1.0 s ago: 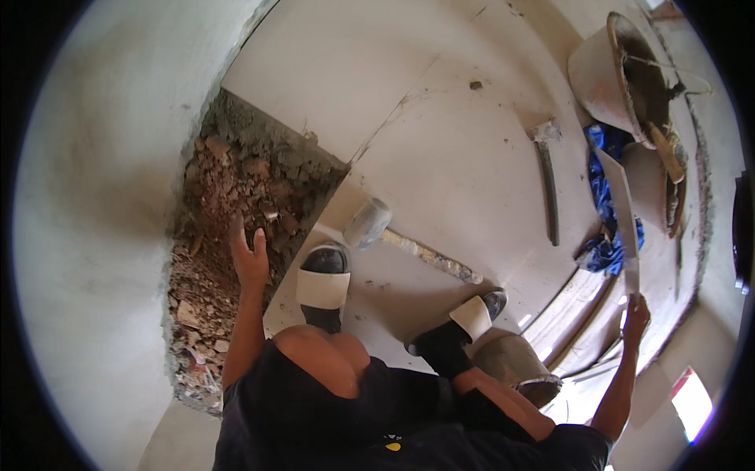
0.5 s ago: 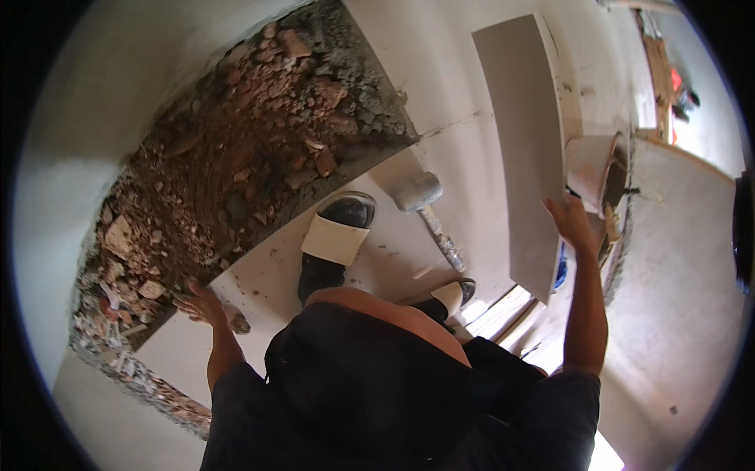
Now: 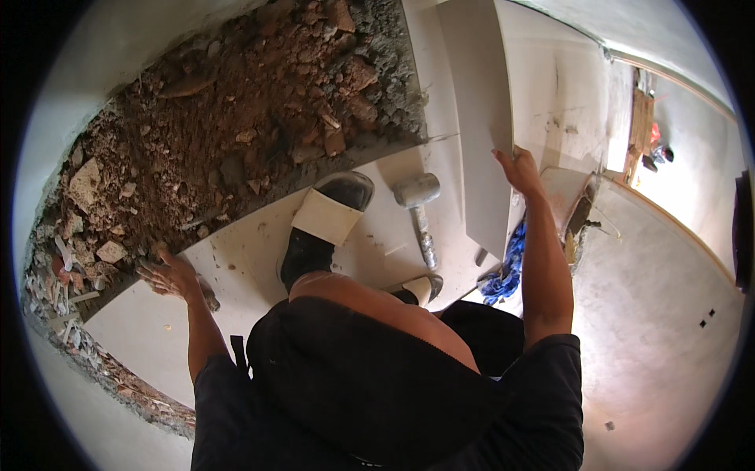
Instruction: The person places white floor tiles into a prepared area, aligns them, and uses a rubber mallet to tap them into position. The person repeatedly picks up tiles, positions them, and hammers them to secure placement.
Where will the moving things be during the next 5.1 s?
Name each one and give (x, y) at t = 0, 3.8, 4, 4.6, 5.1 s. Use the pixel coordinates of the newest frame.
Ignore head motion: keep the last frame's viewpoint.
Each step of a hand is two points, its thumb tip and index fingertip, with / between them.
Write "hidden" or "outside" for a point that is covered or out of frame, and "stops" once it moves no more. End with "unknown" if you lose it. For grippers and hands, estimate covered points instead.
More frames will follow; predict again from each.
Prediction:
long narrow white tile strip: (484, 124) (506, 100) (491, 100) (510, 204) (503, 272)
left hand: (162, 249)/(140, 261) (167, 274)/(146, 270) (163, 266)/(143, 266) (169, 203)/(146, 195) (336, 17)/outside
right hand: (496, 151)/(500, 150) (506, 128)/(516, 127) (499, 127)/(505, 126) (511, 264)/(513, 262) (487, 315)/(487, 317)

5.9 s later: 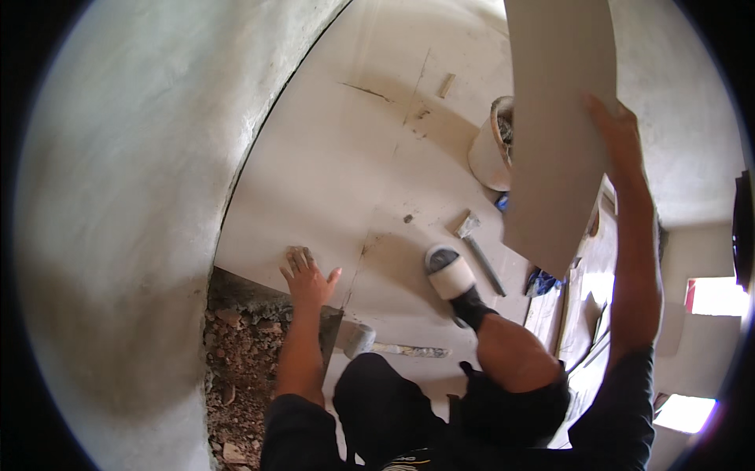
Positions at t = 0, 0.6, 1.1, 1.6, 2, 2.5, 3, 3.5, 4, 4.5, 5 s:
long narrow white tile strip: (559, 112) (451, 45) (449, 46) (451, 46) (431, 71) (422, 68) (426, 55) (421, 50) (417, 54) (406, 70) (449, 57)
left hand: (337, 268)/(303, 248) (323, 217)/(289, 209) unknown
right hand: (586, 94)/(582, 96) (443, 22)/(454, 26) (437, 20)/(446, 25) (463, 49)/(465, 46) (436, 68)/(438, 65) (425, 65)/(430, 64) (424, 55)/(432, 49) (425, 55)/(436, 45) (422, 58)/(431, 53) (419, 68)/(423, 67) (464, 58)/(465, 58)

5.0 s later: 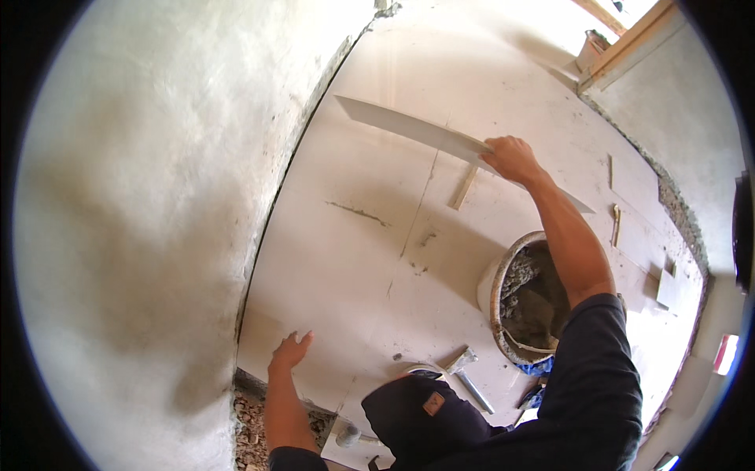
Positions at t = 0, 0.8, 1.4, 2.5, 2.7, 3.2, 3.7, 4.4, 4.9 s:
long narrow white tile strip: (466, 148) (548, 142) (543, 159) (528, 163) stops
grey rubber mallet with wooden handle: (360, 437) (360, 437) (360, 437) (360, 437) (360, 437) hidden hidden (381, 122) (386, 103)
left hand: (314, 334)/(288, 325) (344, 224)/(317, 204) (342, 223)/(311, 201) (329, 195)/(304, 183) (359, 203)/(338, 187) (366, 211)/(346, 193) (366, 166)/(336, 149) (375, 168)/(341, 152) (360, 163)/(324, 161)
right hand: (484, 156)/(487, 153) (558, 165)/(562, 162) (542, 179)/(545, 166) (627, 454)/(629, 447) (460, 468)/(452, 468) (410, 456)/(417, 461) unknown

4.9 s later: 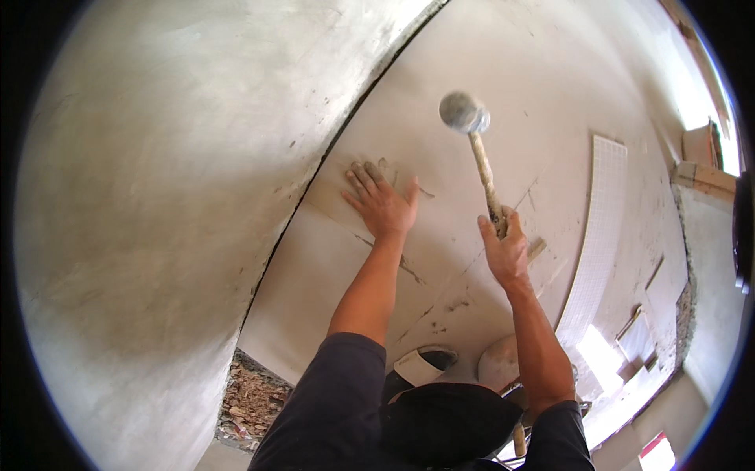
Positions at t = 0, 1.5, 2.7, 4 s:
grey rubber mallet with wooden handle: (483, 162) (415, 136) (449, 85) (421, 142)
left hand: (412, 181)/(365, 164) (415, 180)/(367, 162) (425, 154)/(382, 121) (380, 185)/(338, 156)
right hand: (490, 224)/(501, 210) (438, 192)/(460, 199) (456, 152)/(473, 167) (434, 200)/(450, 205)

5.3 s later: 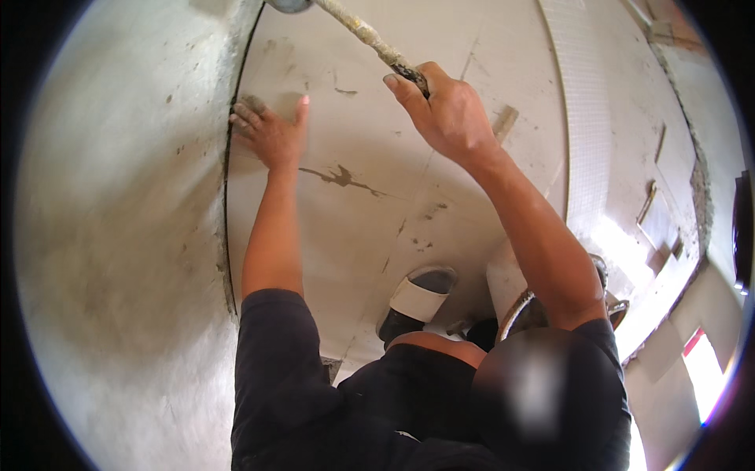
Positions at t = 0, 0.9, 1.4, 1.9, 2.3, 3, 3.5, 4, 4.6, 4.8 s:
grey rubber mallet with wooden handle: (354, 26) outside outside outside (453, 63) (386, 165) (272, 211) (284, 214) (256, 237) (276, 243)
left hand: (304, 102)/(246, 96) (385, 48)/(355, 4) unknown
right hand: (388, 88)/(420, 97) (402, 18)/(423, 30) outside (467, 36)/(484, 57) (457, 123)/(471, 141) (401, 215)/(421, 218) (303, 242)/(328, 236) (309, 242)/(339, 235) (305, 271)/(328, 265) (306, 273)/(332, 270)

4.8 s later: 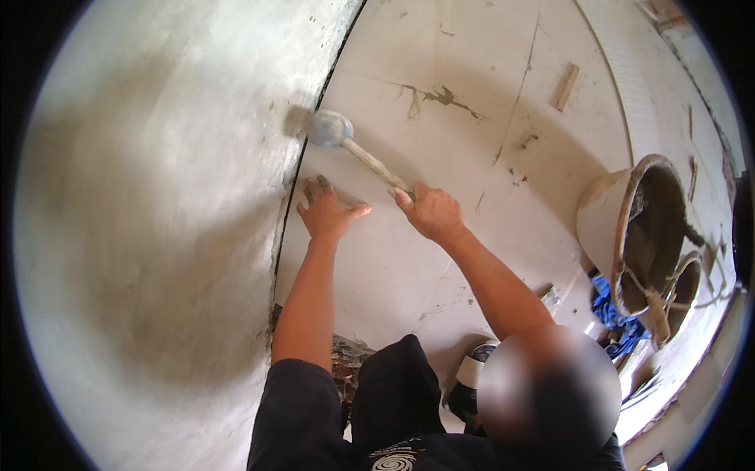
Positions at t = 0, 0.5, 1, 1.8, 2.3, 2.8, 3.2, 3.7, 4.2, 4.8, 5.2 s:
grey rubber mallet with wooden handle: (363, 157) (343, 175) (343, 180) (310, 220) (327, 242) (317, 293) (298, 288) (322, 265) (334, 233) (331, 203) (306, 245)
left hand: (366, 210)/(320, 178) (346, 259)/(304, 229) (347, 258)/(305, 227) (342, 268)/(303, 237) (341, 286)/(303, 258) (343, 311)/(308, 291) (343, 310)/(308, 290) (340, 304)/(305, 281) (337, 290)/(303, 266) stops
right hand: (391, 196)/(418, 205) (361, 217)/(382, 217) (360, 222)/(382, 228) (340, 286)/(363, 280) (343, 280)/(366, 278) (343, 319)/(361, 316) (331, 326)/(346, 317) (339, 291)/(363, 290) (336, 269)/(363, 271) (341, 239)/(366, 245) (340, 291)/(359, 292)

